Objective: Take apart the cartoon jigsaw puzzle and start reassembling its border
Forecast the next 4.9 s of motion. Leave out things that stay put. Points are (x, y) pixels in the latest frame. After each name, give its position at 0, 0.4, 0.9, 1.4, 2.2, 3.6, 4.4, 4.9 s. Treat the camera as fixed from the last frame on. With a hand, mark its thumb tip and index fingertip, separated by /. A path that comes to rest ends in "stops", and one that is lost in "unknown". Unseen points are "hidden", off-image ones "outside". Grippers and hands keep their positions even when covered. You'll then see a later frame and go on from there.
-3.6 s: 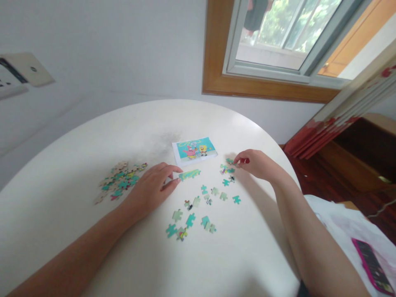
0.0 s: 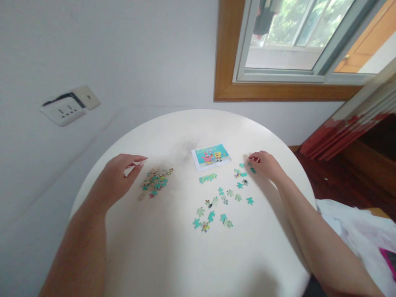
left hand: (141, 165)/(145, 161) (142, 171)/(144, 168) (159, 180)/(155, 173) (143, 177)/(146, 174) (156, 173)/(155, 170) (141, 182)/(149, 170) (145, 175)/(150, 170) (141, 175)/(150, 171)
right hand: (252, 162)/(249, 161) (252, 162)/(249, 161) (216, 169)/(212, 171) (170, 173)/(162, 173) (171, 173)/(163, 172) (173, 171)/(163, 170) (163, 168)/(166, 170) (168, 163)/(169, 169)

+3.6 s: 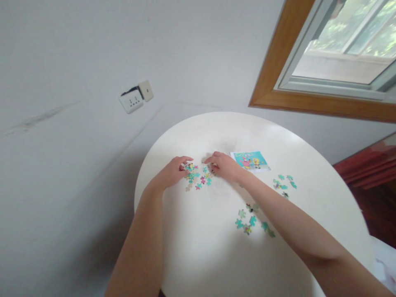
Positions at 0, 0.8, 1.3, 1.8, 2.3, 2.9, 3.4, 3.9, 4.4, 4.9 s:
green and white jigsaw piece: hidden hidden hidden hidden hidden hidden (200, 165) (224, 159) (259, 170) (256, 175)
left hand: (188, 171)/(192, 161) (190, 166)/(193, 161) (187, 165)/(192, 163) (186, 164)/(192, 162) (185, 166)/(192, 163) (193, 167)/(196, 166) (191, 168)/(196, 164) (191, 160)/(195, 156) (242, 185)/(250, 179) (252, 195)/(255, 184)
right hand: (214, 166)/(204, 164) (207, 163)/(207, 164) (210, 159)/(209, 164) (211, 160)/(212, 167) (210, 159)/(213, 168) (211, 159)/(210, 161) (203, 165)/(201, 168) (228, 159)/(222, 164) (264, 174)/(262, 178) (259, 178)/(258, 181)

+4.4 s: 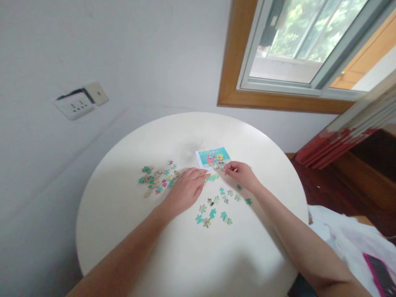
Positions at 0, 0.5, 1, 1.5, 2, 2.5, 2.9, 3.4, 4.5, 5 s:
teal jigsaw piece: (250, 169) (250, 169) (250, 169) (250, 169) (250, 169) (250, 169) (250, 167) (251, 168) (250, 163) (222, 171)
left hand: (202, 183)/(211, 176) (214, 191)/(218, 180) stops
right hand: (225, 169)/(224, 173) (222, 174)/(223, 177) (224, 175)/(220, 172) (228, 170)/(223, 170) (250, 159)/(245, 158) (258, 168)/(253, 166) (252, 168)/(250, 167) (253, 168)/(250, 168) (252, 162)/(249, 165) (228, 171)/(228, 173)

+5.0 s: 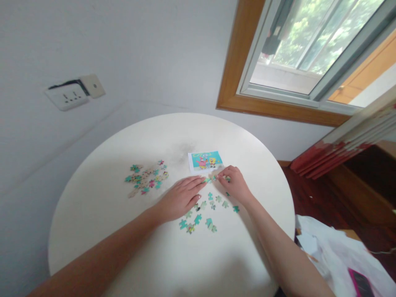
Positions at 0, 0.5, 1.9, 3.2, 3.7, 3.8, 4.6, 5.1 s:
left hand: (200, 196)/(208, 184) (200, 196)/(208, 185) (200, 196)/(208, 185) (200, 196)/(208, 185) (197, 189)/(206, 179) (193, 185)/(201, 176) (190, 183)/(192, 181) (190, 183)/(192, 179)
right hand: (219, 176)/(219, 179) (216, 177)/(217, 180) (218, 178)/(215, 177) (219, 182)/(216, 179) (219, 182)/(217, 180) (220, 181)/(217, 180) (219, 181)/(216, 181) (241, 168)/(237, 169)

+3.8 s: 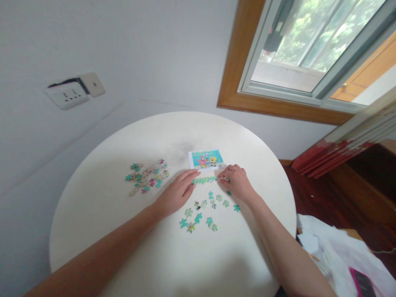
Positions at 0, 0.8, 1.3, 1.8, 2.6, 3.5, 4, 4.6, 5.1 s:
pale green jigsaw piece: (215, 228) (215, 228) (215, 228) (215, 228) (215, 228) (215, 228) (215, 227) (216, 217) (216, 217)
left hand: (193, 184)/(201, 175) (190, 182)/(193, 180) stops
right hand: (220, 180)/(218, 179) (219, 180)/(216, 180) (241, 167)/(238, 167) (238, 177)/(233, 178) (220, 207)/(213, 207) (218, 206)/(212, 207) (219, 230)/(212, 227) (222, 217)/(216, 217) (223, 219)/(219, 219)

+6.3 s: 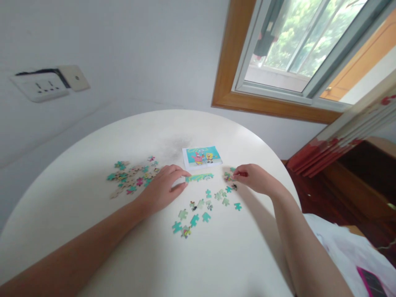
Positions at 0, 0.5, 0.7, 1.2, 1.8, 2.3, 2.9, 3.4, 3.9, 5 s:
right hand: (235, 178)/(234, 182) (247, 175)/(244, 175) (248, 172)/(247, 172) (250, 175)/(245, 175) (246, 176)/(243, 175) stops

